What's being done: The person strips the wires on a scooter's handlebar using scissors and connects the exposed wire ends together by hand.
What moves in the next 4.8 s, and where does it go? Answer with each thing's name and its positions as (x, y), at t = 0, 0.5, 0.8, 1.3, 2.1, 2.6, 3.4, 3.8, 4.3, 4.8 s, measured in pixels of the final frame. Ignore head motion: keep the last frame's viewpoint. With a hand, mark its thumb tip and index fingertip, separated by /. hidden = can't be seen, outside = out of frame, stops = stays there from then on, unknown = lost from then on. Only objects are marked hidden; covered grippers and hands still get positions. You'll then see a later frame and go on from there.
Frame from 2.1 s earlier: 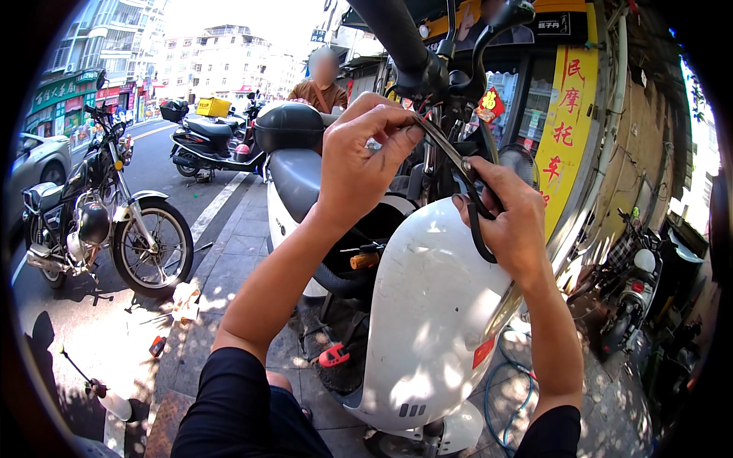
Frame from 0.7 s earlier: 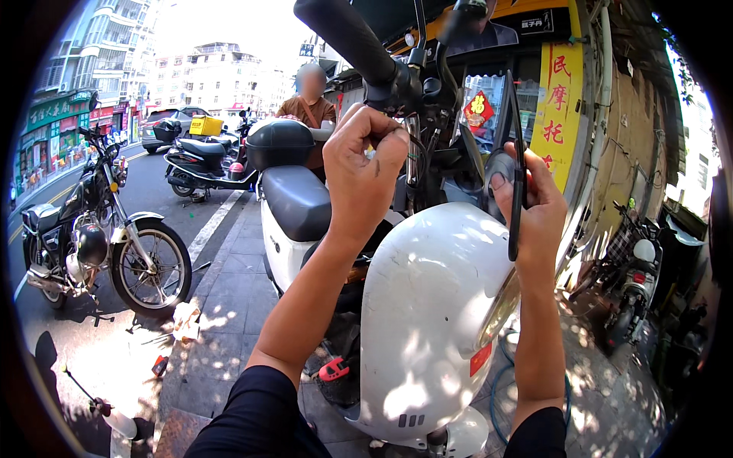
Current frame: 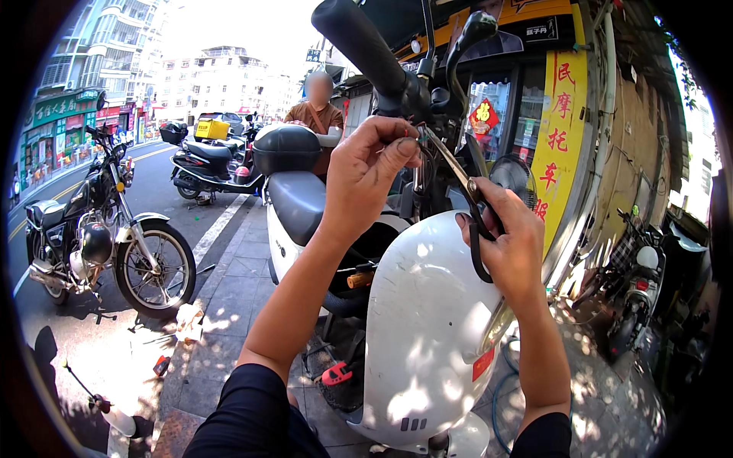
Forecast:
black-handled metal scissors: (470, 189) (470, 188) (461, 185) (461, 185) (460, 194) (461, 192) (459, 177) (455, 177) (456, 176) (454, 185)
black cable with thin colored wires: (420, 139) (418, 135) (417, 134) (418, 134) (419, 134) (416, 132) (405, 118) (410, 121) stops
left hand: (412, 144)/(410, 133) (412, 146)/(411, 142) (411, 145)/(411, 142) (412, 144)/(413, 142) (411, 141)/(414, 141) (403, 139)/(413, 135) (397, 127)/(401, 120) (404, 130)/(407, 125) stops
right hand: (464, 221)/(475, 181) (461, 219)/(472, 180) (459, 217)/(467, 177) (458, 216)/(466, 180) (454, 226)/(460, 189) (449, 236)/(447, 203) (456, 214)/(469, 170) (453, 207)/(464, 167) (454, 206)/(463, 168) (450, 218)/(457, 176)

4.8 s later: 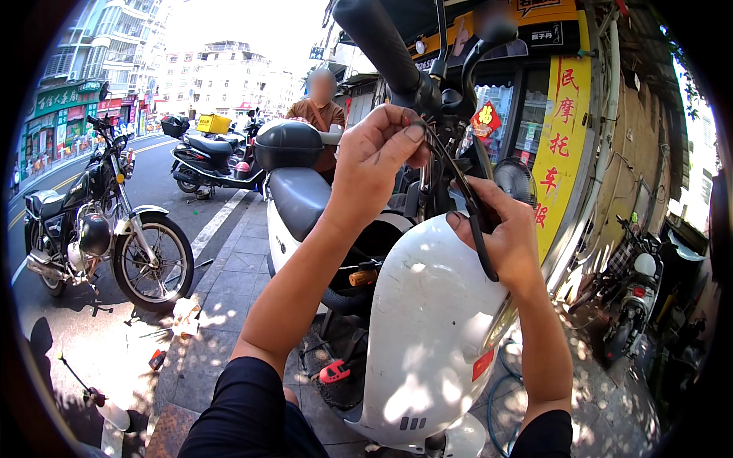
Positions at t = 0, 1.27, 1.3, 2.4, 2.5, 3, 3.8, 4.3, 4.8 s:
black-handled metal scissors: (464, 185) (532, 317) (532, 324) outside stops
black cable with thin colored wires: (423, 123) (409, 136) (409, 136) (440, 173) (436, 172) (436, 173) (442, 173) (436, 172) (435, 171)
left hand: (416, 130)/(420, 125) (395, 147)/(397, 132) (395, 148)/(398, 132) (426, 173)/(424, 157) (420, 169)/(419, 156) (420, 170)/(420, 158) (427, 173)/(424, 161) (420, 173)/(422, 162) (419, 173)/(422, 162)
right hand: (457, 218)/(465, 177) (517, 336)/(530, 308) (515, 344)/(526, 319) (441, 186)/(453, 158) (444, 192)/(458, 169) (445, 181)/(456, 168) (452, 179)/(458, 183) (444, 180)/(451, 177) (448, 174)/(446, 174)

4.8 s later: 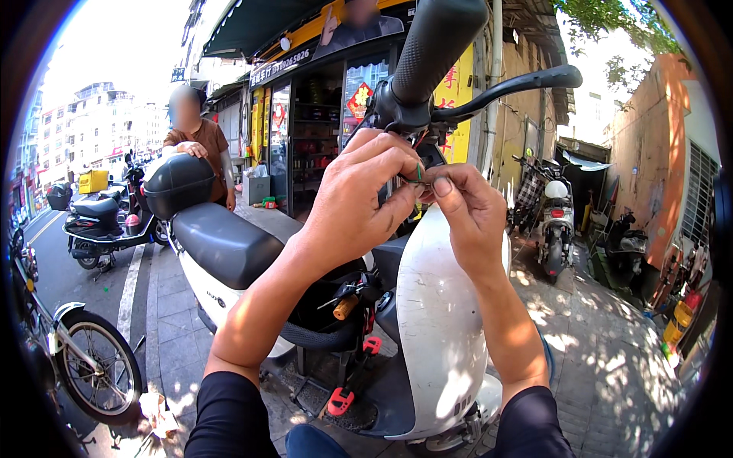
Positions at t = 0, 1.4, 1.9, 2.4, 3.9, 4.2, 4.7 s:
black cable with thin colored wires: (421, 181) (424, 179) (420, 178) (424, 178) (417, 165) (406, 148) (413, 152)
left hand: (406, 187)/(409, 175) (412, 188)/(414, 165) (410, 185)/(413, 160) (403, 152)/(410, 178) (409, 167)/(413, 176) (391, 153)/(402, 153) (388, 154)/(407, 153)
right hand: (438, 182)/(428, 180) (449, 177)/(455, 147) (437, 185)/(441, 170) (440, 197)/(443, 188) (430, 170)/(433, 158) (433, 152)/(434, 138) (434, 160)/(434, 138)

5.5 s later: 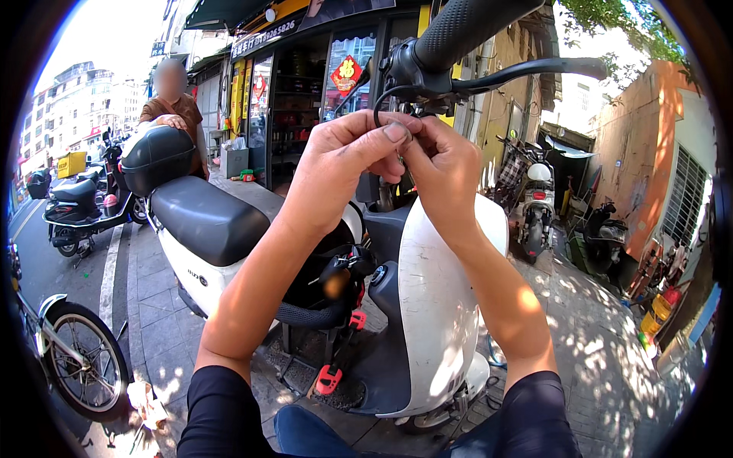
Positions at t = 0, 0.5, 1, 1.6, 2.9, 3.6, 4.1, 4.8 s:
left hand: (394, 130)/(410, 129) (398, 134)/(409, 128) (405, 131)/(411, 139) (402, 134)/(404, 141) (401, 138)/(402, 139) (403, 139)/(400, 138) (409, 137)/(403, 137) (399, 126)/(407, 137)
right hand: (405, 137)/(406, 136) (418, 111)/(424, 111) (428, 138)/(429, 138) (418, 148)/(415, 148) (416, 151)/(414, 148) (415, 147)/(410, 145) (421, 143)/(414, 149) (417, 160)/(429, 137)

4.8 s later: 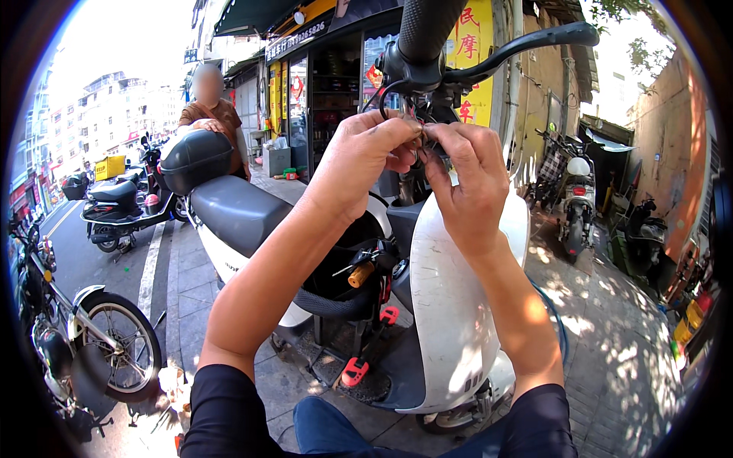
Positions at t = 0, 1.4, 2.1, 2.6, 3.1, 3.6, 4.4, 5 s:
black cable with thin colored wires: (423, 132) (415, 127) (416, 126) (411, 130) (412, 135) (407, 141) (411, 135) (422, 129)
left hand: (407, 119)/(417, 129) (404, 134)/(408, 139) (406, 129)/(408, 126) (398, 136)/(391, 130) (401, 142)/(401, 135) (392, 144)/(399, 143) (398, 138)/(406, 135) (411, 128)/(415, 130)
right hand: (429, 152)/(435, 128) (427, 133)/(422, 129) (429, 129)/(418, 127) (423, 134)/(417, 130) (418, 144)/(424, 130) (420, 147)/(421, 128) (422, 144)/(425, 130) (432, 131)/(424, 131)

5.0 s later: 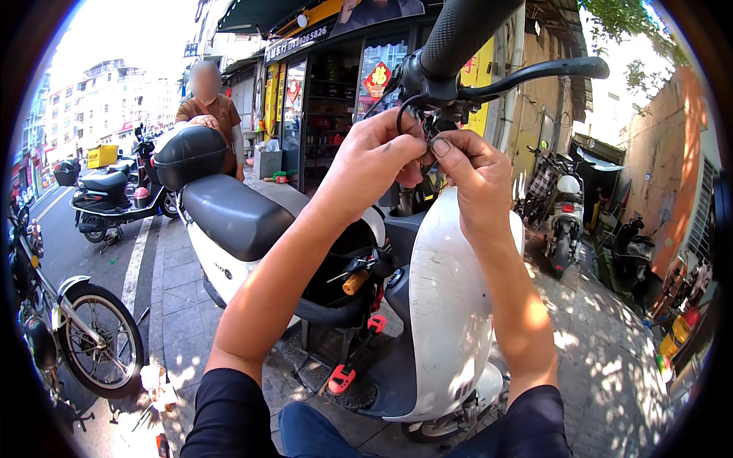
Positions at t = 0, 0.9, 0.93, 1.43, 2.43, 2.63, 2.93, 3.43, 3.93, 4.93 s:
black cable with thin colored wires: (429, 142) (438, 144) (434, 145) (433, 143) (442, 143) (442, 143) (445, 143) (445, 147) stops
left hand: (419, 140)/(422, 143) (424, 147)/(425, 143) (423, 147)/(425, 143) (426, 145)/(427, 146) (432, 146)/(435, 146) (433, 148)/(436, 147) (432, 144)/(434, 140) (430, 149)/(433, 147) stops
right hand: (439, 145)/(430, 144) (450, 152)/(447, 142) (453, 157)/(452, 139) (457, 152)/(445, 141) (456, 153)/(452, 141) (459, 153)/(454, 140) (456, 141)/(445, 151) (460, 151)/(452, 139) (456, 146)/(461, 146) (462, 154)/(464, 142)

